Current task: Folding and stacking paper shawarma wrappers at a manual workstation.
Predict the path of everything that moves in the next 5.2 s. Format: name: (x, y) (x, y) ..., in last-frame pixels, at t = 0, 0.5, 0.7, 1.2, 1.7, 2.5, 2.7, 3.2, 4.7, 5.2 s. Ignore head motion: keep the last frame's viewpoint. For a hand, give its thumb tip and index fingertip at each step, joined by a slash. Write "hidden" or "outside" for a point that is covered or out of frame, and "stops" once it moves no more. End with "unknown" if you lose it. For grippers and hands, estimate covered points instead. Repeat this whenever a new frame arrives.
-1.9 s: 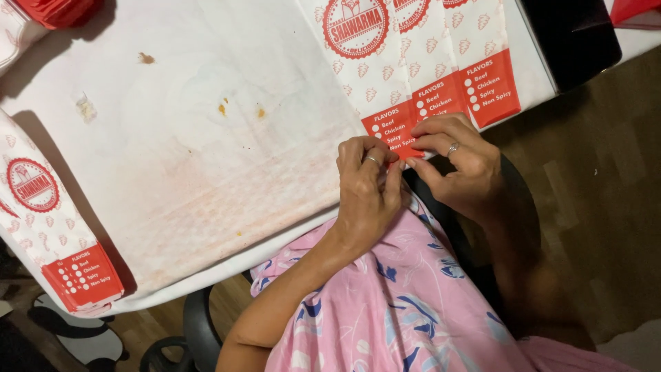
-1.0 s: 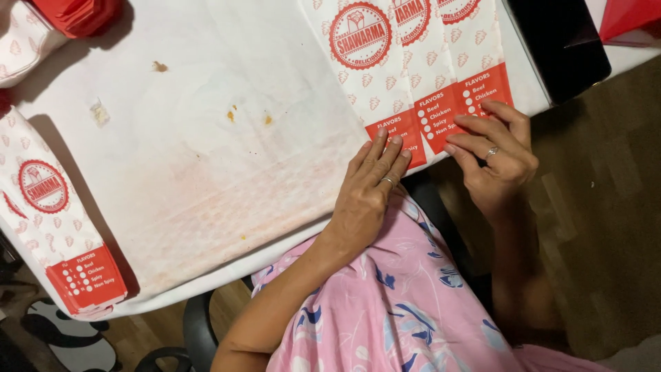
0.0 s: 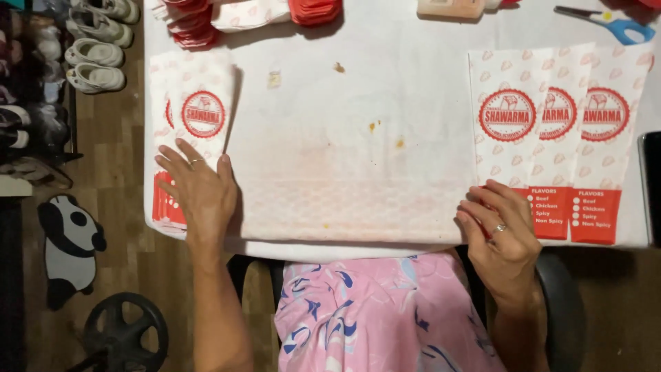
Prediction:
red and white shawarma wrapper: (198, 139) (291, 133) (391, 143) (450, 137) (453, 142) (453, 143) (455, 144) (462, 143) stops
red and white shawarma wrapper: hidden hidden (355, 142) (358, 144) (358, 144) (358, 144) (358, 144) (358, 144) (361, 131) (416, 144)
red and white shawarma wrapper: hidden hidden (313, 137) (313, 137) (313, 137) (313, 137) (313, 137) (313, 137) (332, 138) (318, 142)
red and white shawarma wrapper: hidden hidden hidden hidden hidden hidden hidden hidden (316, 143) (285, 147)
left hand: (222, 158)/(174, 142) (292, 183)/(290, 158) (384, 205)/(371, 177) (402, 196)/(401, 186) (453, 234)/(445, 229) (448, 224)/(448, 221) (446, 224)/(455, 211) (446, 226)/(470, 210) (334, 165)/(310, 149) (329, 174)/(292, 153)
right hand: (463, 207)/(465, 204) (389, 202)/(388, 190) (384, 182)/(393, 166) (458, 161)/(475, 153) (466, 219)/(471, 212) (467, 220)/(467, 223) (481, 220)/(476, 220) (500, 224)/(508, 209) (370, 159)/(379, 156) (422, 177)/(456, 164)

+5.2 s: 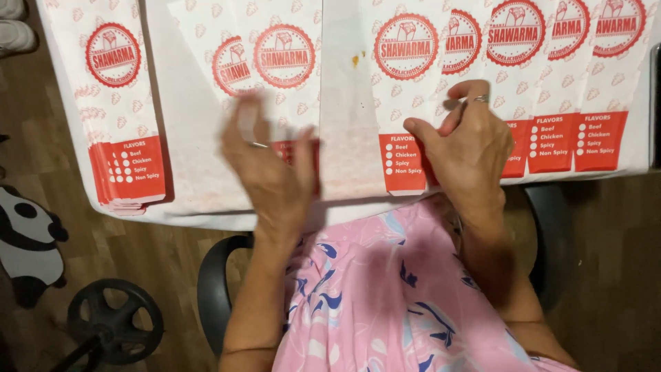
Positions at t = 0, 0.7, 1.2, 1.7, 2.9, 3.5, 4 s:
red and white shawarma wrapper: (286, 91) (286, 91) (286, 91) (286, 91) (286, 91) (298, 87) (358, 88)
left hand: (307, 128)/(258, 105) (407, 192)/(406, 183) (417, 192)/(415, 181) (417, 191)/(412, 184) (333, 141)/(314, 123) (294, 118)/(276, 117) (358, 120)/(355, 107)
right hand: (414, 121)/(453, 101) (449, 184)/(455, 177) (457, 180)/(465, 180) (423, 190)/(425, 189) (430, 178)/(425, 178) stops

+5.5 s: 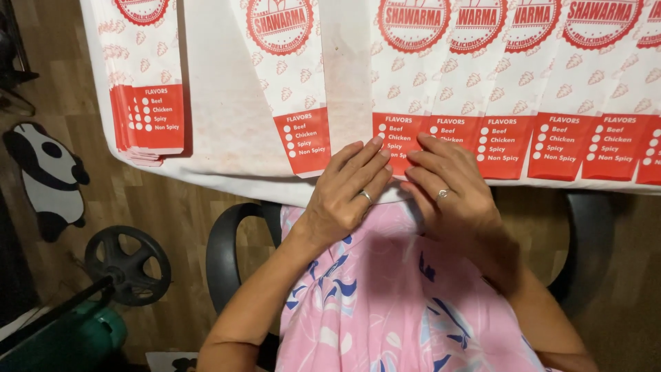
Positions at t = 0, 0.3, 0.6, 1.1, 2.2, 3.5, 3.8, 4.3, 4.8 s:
red and white shawarma wrapper: (290, 62) (290, 62) (290, 62) (290, 62) (290, 64) (346, 63) stops
left hand: (386, 179)/(390, 171) (390, 177)/(390, 174) (394, 175)/(388, 170) (383, 167)/(387, 166) (309, 121)/(266, 103) (357, 100)/(331, 75) (342, 173)/(337, 167) (335, 178)/(336, 174) (338, 166)/(335, 171)
right hand: (402, 182)/(411, 174) (406, 178)/(413, 174) (409, 173)/(412, 170) (409, 165)/(416, 165) (409, 167)/(414, 164) (409, 168)/(402, 164) (352, 185)/(356, 177) (346, 175)/(349, 173) (349, 167)/(358, 170)

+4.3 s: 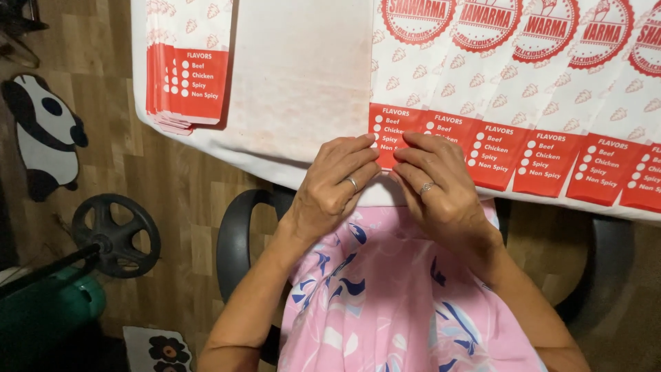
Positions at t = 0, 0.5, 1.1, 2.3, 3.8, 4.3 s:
red and white shawarma wrapper: hidden hidden hidden (366, 56) (346, 60) (344, 57)
left hand: (381, 171)/(380, 168) (383, 160)/(378, 164) (350, 162)/(371, 159) (356, 138)/(355, 129) (328, 173)/(328, 164) (328, 167)/(327, 163)
right hand: (392, 169)/(395, 168) (396, 161)/(404, 166) (402, 162)/(400, 161) (401, 173)/(401, 168) (338, 171)/(342, 171) (347, 165)/(347, 169)

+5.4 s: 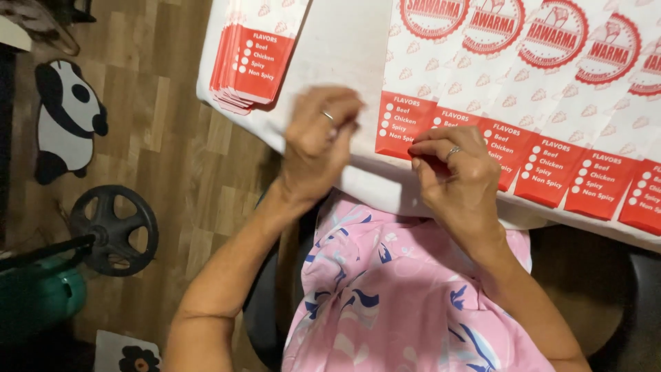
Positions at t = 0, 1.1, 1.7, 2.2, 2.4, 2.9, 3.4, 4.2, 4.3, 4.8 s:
red and white shawarma wrapper: (277, 6) (331, 15) (366, 41) (355, 41) (369, 42) (369, 41) (372, 42) (428, 51) stops
red and white shawarma wrapper: hidden hidden hidden hidden hidden hidden hidden outside outside (327, 36)
left hand: (350, 104)/(358, 103) (306, 74)/(317, 60) (338, 129)/(335, 108) (331, 140)/(338, 135) (340, 141)/(348, 136) (338, 135)/(337, 134) (338, 128)/(338, 124) (246, 47)/(243, 62) (241, 38)/(236, 54) (338, 94)/(316, 96)
right hand: (417, 156)/(414, 152) (415, 152)/(413, 149) (408, 152)/(404, 152) (357, 146)/(361, 142) (356, 148)/(359, 146) (358, 137)/(362, 143) (361, 137)/(365, 138) (371, 140)/(366, 139) stops

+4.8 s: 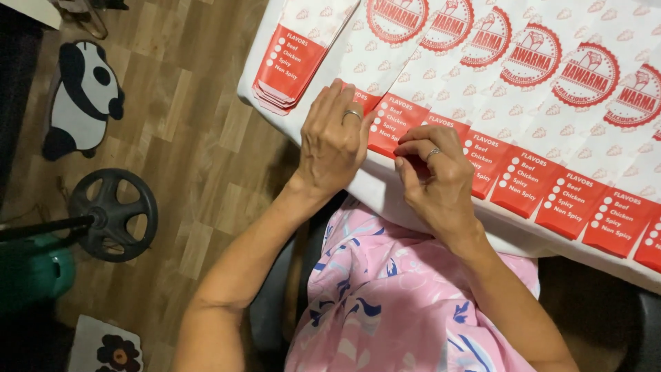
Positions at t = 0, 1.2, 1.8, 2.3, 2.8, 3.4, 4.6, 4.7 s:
red and white shawarma wrapper: (376, 54) (395, 59) (393, 57) (364, 31) (371, 47) (381, 50) (396, 49) (397, 49)
left hand: (378, 108)/(356, 107) (373, 100)/(375, 109) (371, 99)/(377, 87) (350, 84)/(368, 54) (351, 111)/(357, 100) (369, 146)/(372, 128) (366, 115)/(363, 135) (367, 115)/(366, 124)
right hand: (399, 154)/(399, 155) (402, 153)/(398, 152) (403, 153)/(400, 151) (402, 152)/(400, 152) (401, 151)/(395, 149) (381, 139)/(379, 124) (389, 149)/(396, 149) (389, 148)/(395, 149)

